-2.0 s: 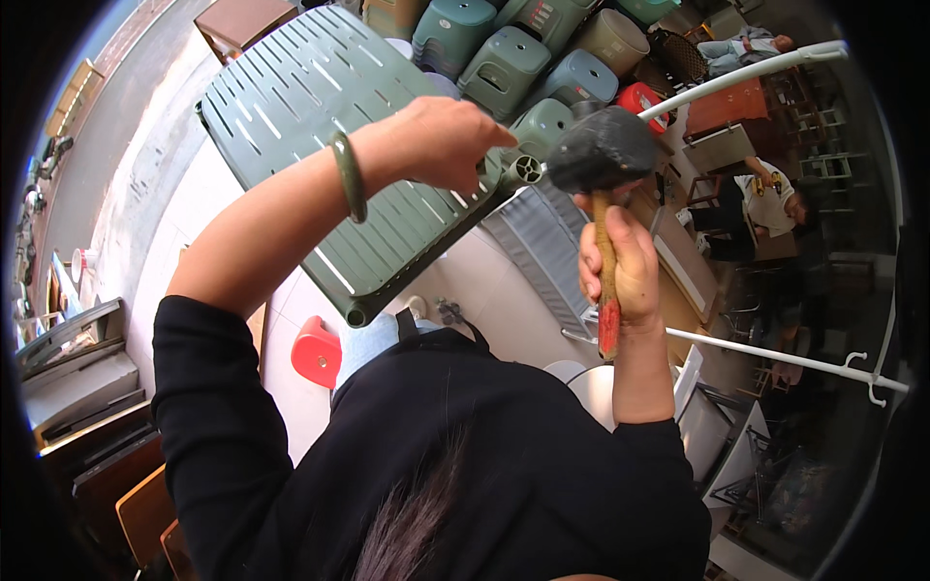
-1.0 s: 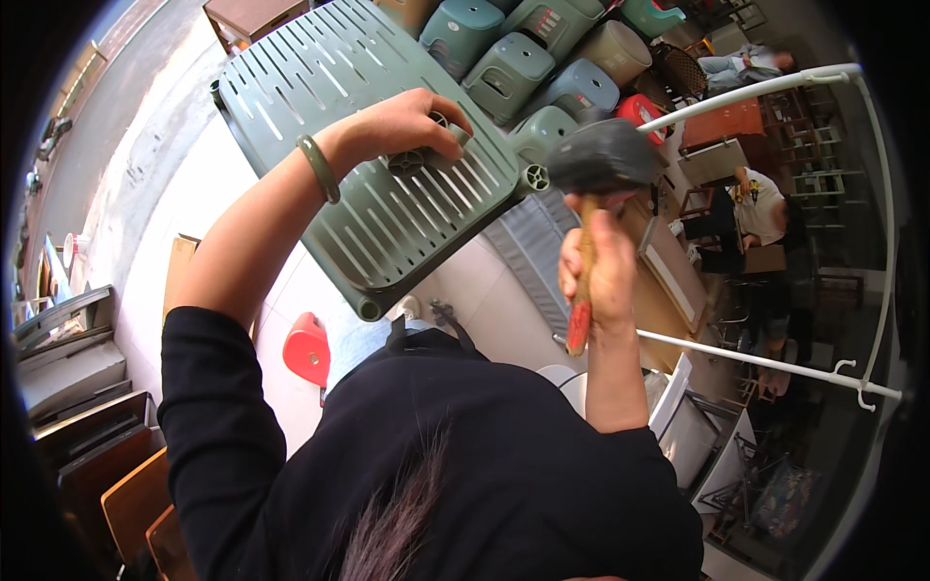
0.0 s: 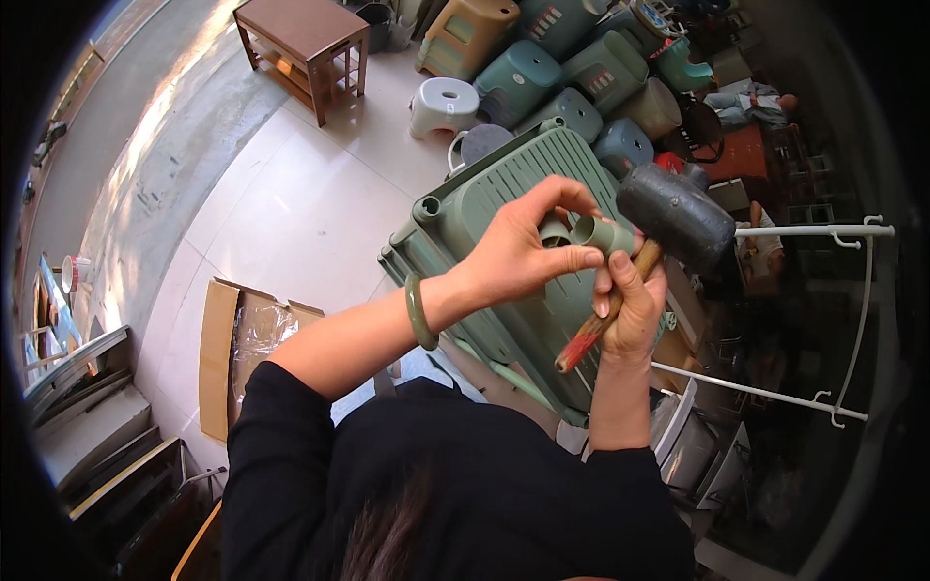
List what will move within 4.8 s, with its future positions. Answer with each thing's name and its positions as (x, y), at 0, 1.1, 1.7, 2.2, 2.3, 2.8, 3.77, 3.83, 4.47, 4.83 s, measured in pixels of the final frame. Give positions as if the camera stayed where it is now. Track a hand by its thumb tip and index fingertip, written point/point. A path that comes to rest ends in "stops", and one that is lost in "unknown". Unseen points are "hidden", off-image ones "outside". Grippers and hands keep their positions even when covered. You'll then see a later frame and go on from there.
black rubber mallet with wooden handle: (661, 237) (601, 121) (630, 137) (639, 135) (624, 138) (605, 116) (514, 172) (514, 172) (503, 216) (495, 204)
green plastic tiered basket rack: (509, 261) (509, 261) (509, 261) (509, 261) (509, 261) (509, 261) (509, 261) (509, 261) (509, 286) (508, 285)
green plastic tube end cap: (602, 237) (566, 122) stops
green plastic tube end cap: (554, 234) hidden (518, 118) (425, 152) (429, 146) (462, 99) (445, 191) (443, 191) (438, 202) (429, 204)
left hand: (596, 261)/(590, 202) (562, 147)/(576, 129) (527, 145)/(535, 131) (443, 146)/(446, 158) (448, 140)/(454, 150) (479, 94)/(485, 105) (436, 221)/(452, 186) (443, 219)/(455, 187) (446, 230)/(453, 197) (426, 250)/(432, 211)
right hand: (621, 253)/(627, 241) (580, 131)/(595, 136) (594, 136)/(598, 157) (612, 131)/(613, 156) (598, 137)/(604, 160) (551, 122)/(568, 138) (452, 196)/(484, 189) (450, 197)/(482, 189) (491, 245)/(513, 239) (477, 241)/(500, 232)

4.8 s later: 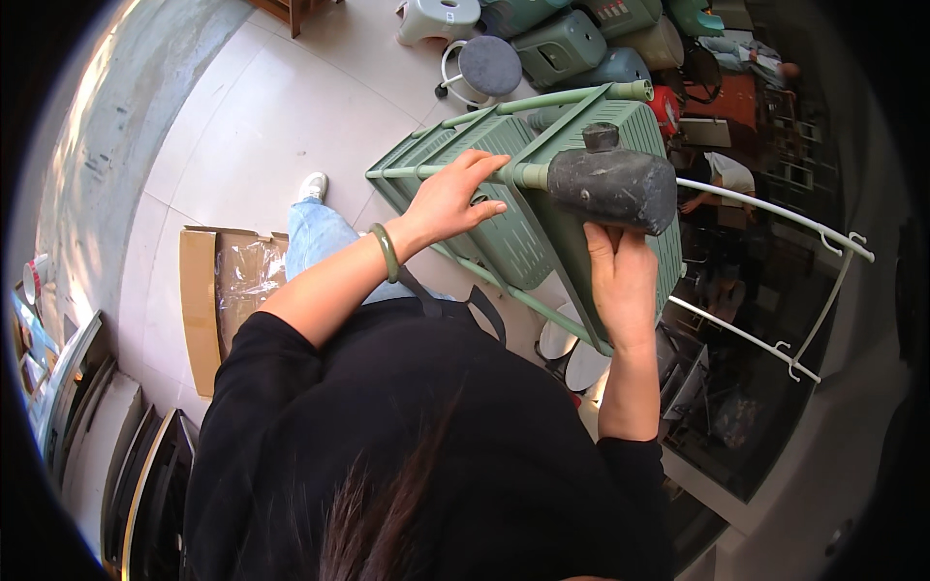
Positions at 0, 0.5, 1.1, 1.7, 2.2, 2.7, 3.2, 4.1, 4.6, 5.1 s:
black rubber mallet with wooden handle: (610, 193) (682, 219) (617, 210) (657, 382) (635, 424) (630, 401) (670, 390) (638, 366) (645, 370) (637, 376)
green plastic tiered basket rack: (545, 225) (546, 217) (544, 202) (588, 217) stops
green plastic tube end cap: hidden hidden hidden (655, 340) (630, 363) (618, 360) stops
left hand: (500, 207)/(505, 164) (506, 193)/(507, 164) (489, 200)/(491, 174) (644, 367)/(658, 335) (617, 360)/(638, 365) (606, 354)/(628, 361) (600, 328)/(645, 286) (599, 327)/(642, 287) unknown
right hand: (596, 230)/(607, 218) (635, 225)/(642, 212) (582, 234)/(593, 224) (632, 378)/(648, 365) (627, 415)/(626, 413) (618, 404)/(615, 402) (655, 403)/(654, 394) (626, 387)/(624, 384) (631, 386)/(624, 386) (624, 392)/(619, 388)

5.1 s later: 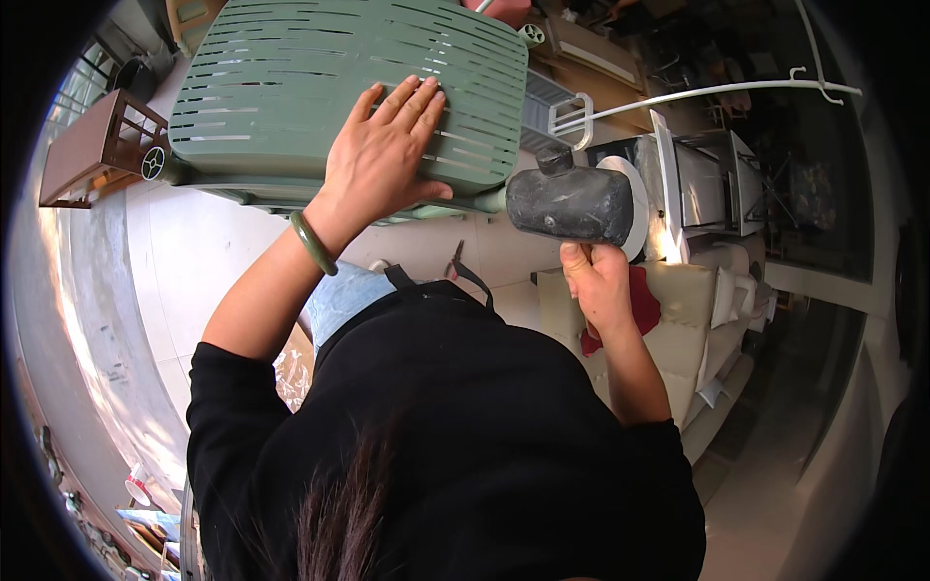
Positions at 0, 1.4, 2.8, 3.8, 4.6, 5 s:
black rubber mallet with wooden handle: (571, 206) (614, 59) outside outside (187, 33) (194, 103)
green plastic tiered basket rack: (349, 102) (349, 102) (349, 102) (349, 102) (338, 130) (346, 139)
left hand: (440, 186)/(438, 93) (290, 140)/(255, 94) (296, 149)/(270, 97) (304, 127)/(282, 73) (230, 173)/(217, 155) (240, 167)/(225, 157)
right hand: (563, 243)/(559, 242) (605, 78)/(606, 95) outside/(512, 12) outside (180, 98)/(199, 75) (204, 130)/(212, 107)

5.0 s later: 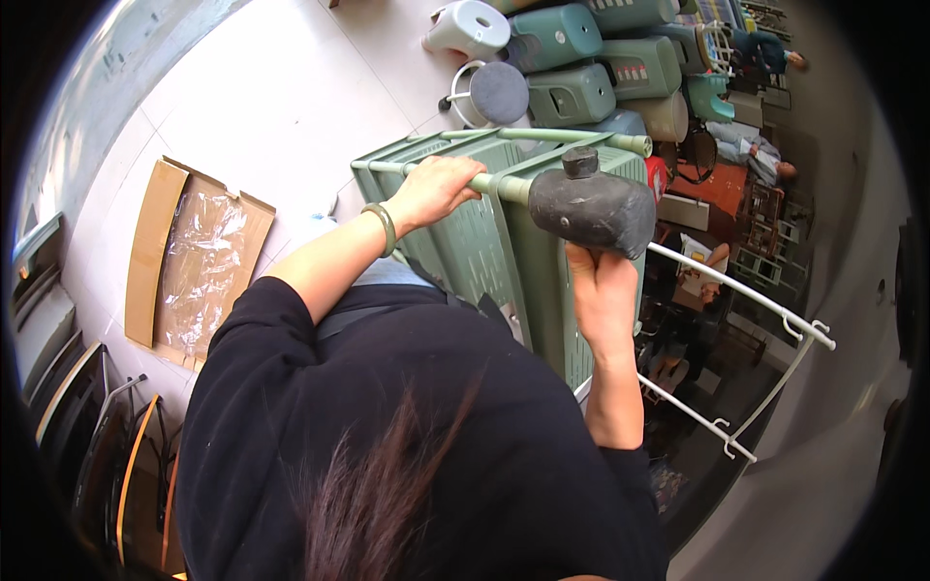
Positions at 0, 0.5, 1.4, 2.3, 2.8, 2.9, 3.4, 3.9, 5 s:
black rubber mallet with wooden handle: (590, 212) (583, 216) (675, 160) (589, 210) (670, 371) (659, 373) (660, 329) (608, 388) (519, 418)
green plastic tiered basket rack: (509, 247) (516, 242) (553, 232) (528, 248) (567, 261) (567, 261) (567, 261) (567, 261) (559, 265)
left hand: (478, 197)/(481, 175) (474, 197)/(481, 176) (531, 222)/(549, 191) (506, 208)/(524, 179) (581, 303)/(614, 290) (588, 347)/(619, 329) (571, 345)/(595, 325) (571, 339)/(597, 323) (538, 337)/(571, 339)
right hand: (578, 246)/(585, 229) (566, 245)/(574, 233) (669, 164)/(669, 176) (571, 245)/(578, 232) (655, 373)/(644, 373) (647, 376)/(637, 377) (650, 339)/(642, 339) (597, 406)/(595, 399) (519, 411)/(512, 414)

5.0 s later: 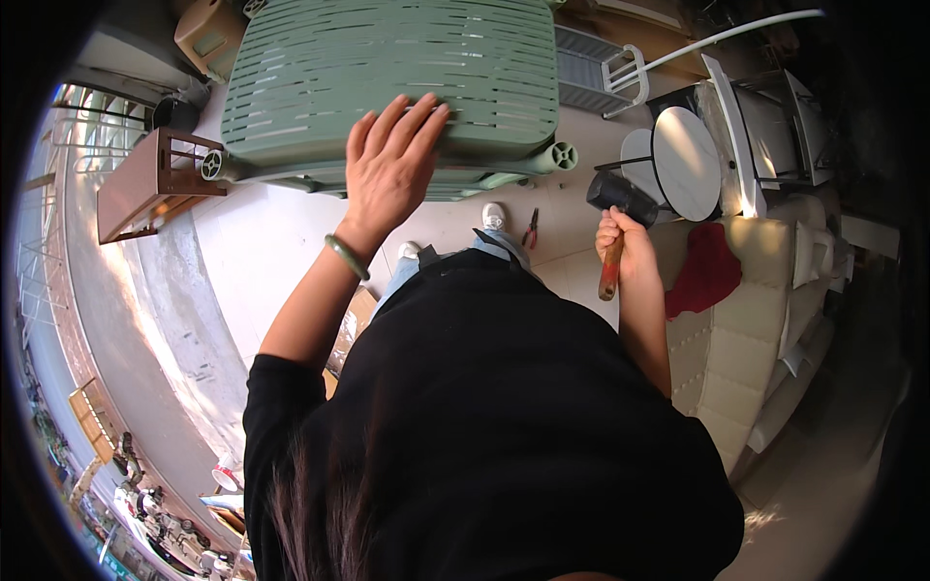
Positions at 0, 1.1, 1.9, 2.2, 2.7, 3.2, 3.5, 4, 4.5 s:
black rubber mallet with wooden handle: (620, 211) (596, 191) (596, 218) (579, 237) (600, 229) (562, 210) (545, 207) (576, 189) hidden
green plastic tiered basket rack: (389, 90) (442, 43) (446, 44) (440, 49) (403, 58) stops
clear plastic bag of black caster wheels: hidden (521, 174) (521, 174) (521, 174) (521, 174) (521, 174) (507, 180) (561, 175) (654, 148)
left hand: (430, 156)/(442, 115) (538, 128)/(523, 108) (541, 129)/(535, 115) (530, 132)/(529, 119) (515, 189)/(510, 185) (515, 181)/(513, 175) (498, 167)/(501, 163) (550, 176)/(550, 177) (645, 131)/(638, 123)
right hand: (610, 203)/(608, 214) (588, 195)/(592, 202) (584, 217)/(588, 223) (568, 240)/(570, 245) (591, 235)/(589, 242) (555, 213)/(554, 216) (539, 212)/(535, 216) (576, 196)/(580, 201) (670, 146)/(665, 137)

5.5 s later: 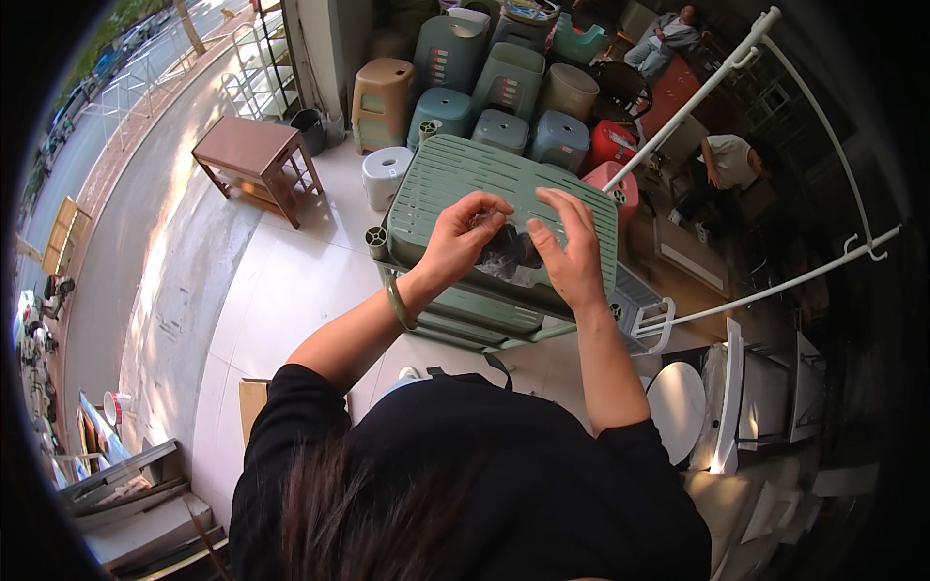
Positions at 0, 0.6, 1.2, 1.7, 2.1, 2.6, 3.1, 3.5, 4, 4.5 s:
clear plastic bag of black caster wheels: (504, 250) (508, 239) (521, 237) (516, 232) (517, 232) (520, 236) (527, 224) (539, 192) (522, 209) (528, 207)
left hand: (503, 217)/(508, 213) (511, 193)/(508, 190) (527, 174)/(521, 177) (533, 182)/(534, 181) (522, 180)/(514, 182) (525, 181)/(521, 183) (515, 157)/(506, 165) (526, 199)/(524, 187) (516, 183)/(518, 176) (520, 186)/(526, 172)
right hand: (537, 223)/(546, 204) (522, 200)/(520, 200) (534, 183)/(542, 188) (544, 192)/(547, 192) (529, 182)/(536, 183) (535, 191)/(541, 195) (545, 184)/(544, 197) (542, 181)/(538, 186) (543, 189)/(546, 188) (549, 183)/(547, 180)

